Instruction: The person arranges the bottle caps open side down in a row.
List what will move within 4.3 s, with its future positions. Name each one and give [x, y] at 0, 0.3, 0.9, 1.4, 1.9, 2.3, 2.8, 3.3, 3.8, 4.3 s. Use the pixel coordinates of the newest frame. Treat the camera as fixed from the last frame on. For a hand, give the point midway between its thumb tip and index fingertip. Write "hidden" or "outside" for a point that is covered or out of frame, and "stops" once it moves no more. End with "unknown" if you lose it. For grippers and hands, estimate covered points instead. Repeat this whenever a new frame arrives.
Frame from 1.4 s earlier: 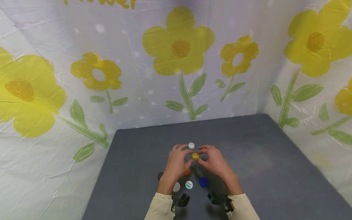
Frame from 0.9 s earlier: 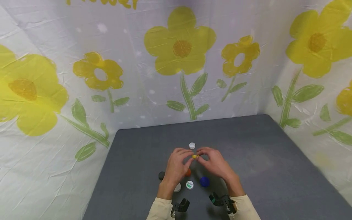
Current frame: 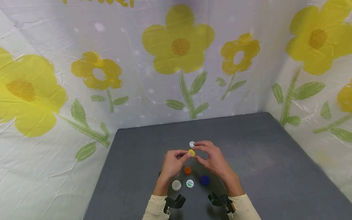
yellow bottle cap: [191, 153] [192, 153] [198, 151] [201, 160] [201, 167] stops
left hand: [187, 153] [188, 153] [193, 151] [196, 160] [197, 166] [197, 168] [193, 160] [187, 145] stops
right hand: [190, 153] [191, 153] [196, 152] [199, 160] [200, 166] [200, 169] [201, 164] [197, 147] [192, 142] [191, 144]

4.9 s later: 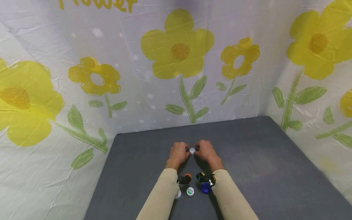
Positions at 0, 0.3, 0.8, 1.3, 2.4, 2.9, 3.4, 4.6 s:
small white bottle cap: [193, 150] [192, 150] [193, 147] [193, 146] [194, 152] [192, 150] [195, 152] [216, 171]
left hand: [187, 150] [187, 150] [188, 147] [188, 147] [189, 151] [187, 151] [189, 152] [210, 169]
right hand: [191, 151] [191, 150] [192, 148] [192, 147] [194, 152] [193, 150] [193, 153] [214, 171]

